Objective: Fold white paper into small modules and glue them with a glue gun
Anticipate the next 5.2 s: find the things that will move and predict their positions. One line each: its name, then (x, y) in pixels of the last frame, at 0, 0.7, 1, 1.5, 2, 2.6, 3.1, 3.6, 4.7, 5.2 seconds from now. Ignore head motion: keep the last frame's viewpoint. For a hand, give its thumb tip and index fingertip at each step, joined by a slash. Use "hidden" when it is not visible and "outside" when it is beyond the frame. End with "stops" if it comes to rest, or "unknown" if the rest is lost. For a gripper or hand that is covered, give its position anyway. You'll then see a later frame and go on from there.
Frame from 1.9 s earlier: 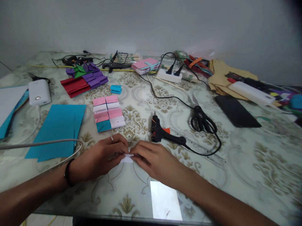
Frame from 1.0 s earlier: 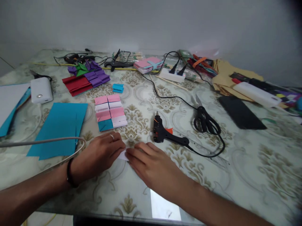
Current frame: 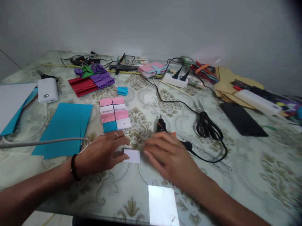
black glue gun with orange trigger: (167, 134) (171, 134) (179, 128) (183, 130) (162, 156) (153, 159) (153, 159) (154, 160) (163, 153) (165, 152)
left hand: (124, 153)/(126, 149) (130, 154)/(135, 154) (127, 149)/(134, 151) (131, 157)/(136, 155) (130, 157)/(138, 153) stops
right hand: (145, 149)/(143, 151) (174, 139)/(170, 133) (175, 133)/(178, 137) (170, 132)/(179, 139) (155, 156)/(165, 166) (150, 161)/(158, 168) (152, 162)/(156, 167) (153, 163)/(163, 167) (168, 159)/(176, 159) (166, 157)/(176, 160)

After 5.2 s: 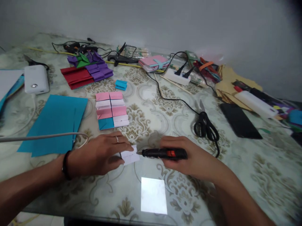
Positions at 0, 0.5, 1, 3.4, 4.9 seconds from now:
black glue gun with orange trigger: (163, 153) (163, 154) (166, 145) (169, 130) (169, 130)
left hand: (125, 158)/(135, 154) (125, 158)/(135, 155) (125, 157)/(135, 151) (127, 158)/(125, 162) (125, 156)/(127, 161)
right hand: (163, 159)/(174, 162) (159, 157)/(171, 162) (158, 147)/(165, 151) (144, 163)/(137, 162) (156, 147)/(161, 158)

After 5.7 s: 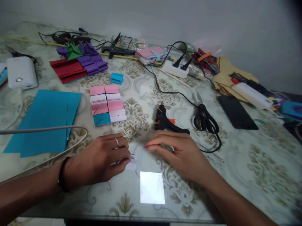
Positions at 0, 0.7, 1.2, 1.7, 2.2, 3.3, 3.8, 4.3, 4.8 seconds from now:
right hand: (147, 146)/(145, 151) (142, 150)/(143, 158) (136, 159)/(136, 166) (132, 162)/(139, 164) (136, 156)/(135, 163) (137, 151)/(143, 161) (137, 151)/(140, 161) (139, 150)/(144, 155) (132, 159)/(137, 163)

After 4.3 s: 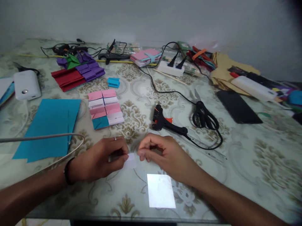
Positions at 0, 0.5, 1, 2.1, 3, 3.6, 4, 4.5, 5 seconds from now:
small folded white paper: (130, 161) (132, 162) (131, 156) (131, 156) (129, 151) (134, 160) (136, 160) (136, 158) (136, 158)
left hand: (126, 155)/(124, 162) (128, 156)/(128, 163) (126, 151)/(124, 159) (127, 151)/(124, 157) (123, 146)/(128, 150) (128, 152)/(133, 154) (126, 150)/(132, 146) (128, 158)/(136, 162) (127, 158)/(134, 163)
right hand: (135, 150)/(141, 155) (131, 160)/(136, 163) (134, 151)/(134, 153) (140, 147)/(138, 153) (140, 148)/(143, 156) (133, 159)/(136, 161) (138, 159)/(147, 164) (135, 159)/(142, 164) (138, 158)/(142, 161)

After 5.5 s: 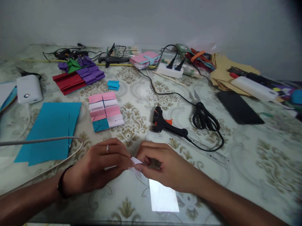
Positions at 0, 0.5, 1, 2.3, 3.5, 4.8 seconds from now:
small folded white paper: (135, 163) (135, 161) (134, 159) (133, 154) (135, 162) (133, 162)
left hand: (128, 164)/(136, 171) (125, 159)/(129, 164) (122, 157)/(129, 162) (120, 155)/(124, 158) (122, 158)/(129, 165) (128, 169)/(127, 156)
right hand: (135, 165)/(142, 170) (138, 162)/(143, 167) (143, 160)/(144, 168) (145, 144)/(143, 152) (143, 151)/(144, 157) (143, 151)/(143, 158)

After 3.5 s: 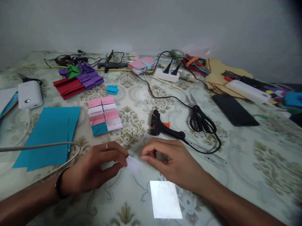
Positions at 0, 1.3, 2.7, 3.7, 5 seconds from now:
small folded white paper: (134, 165) (131, 166) (132, 178) (132, 167) (126, 157)
left hand: (121, 162)/(127, 168) (126, 172)/(125, 160) (130, 184)/(130, 169) (128, 173)/(125, 175) (125, 163)/(127, 158)
right hand: (141, 155)/(142, 161) (142, 154)/(141, 161) (132, 175)/(133, 179) (132, 163)/(135, 168) (137, 161)/(139, 171)

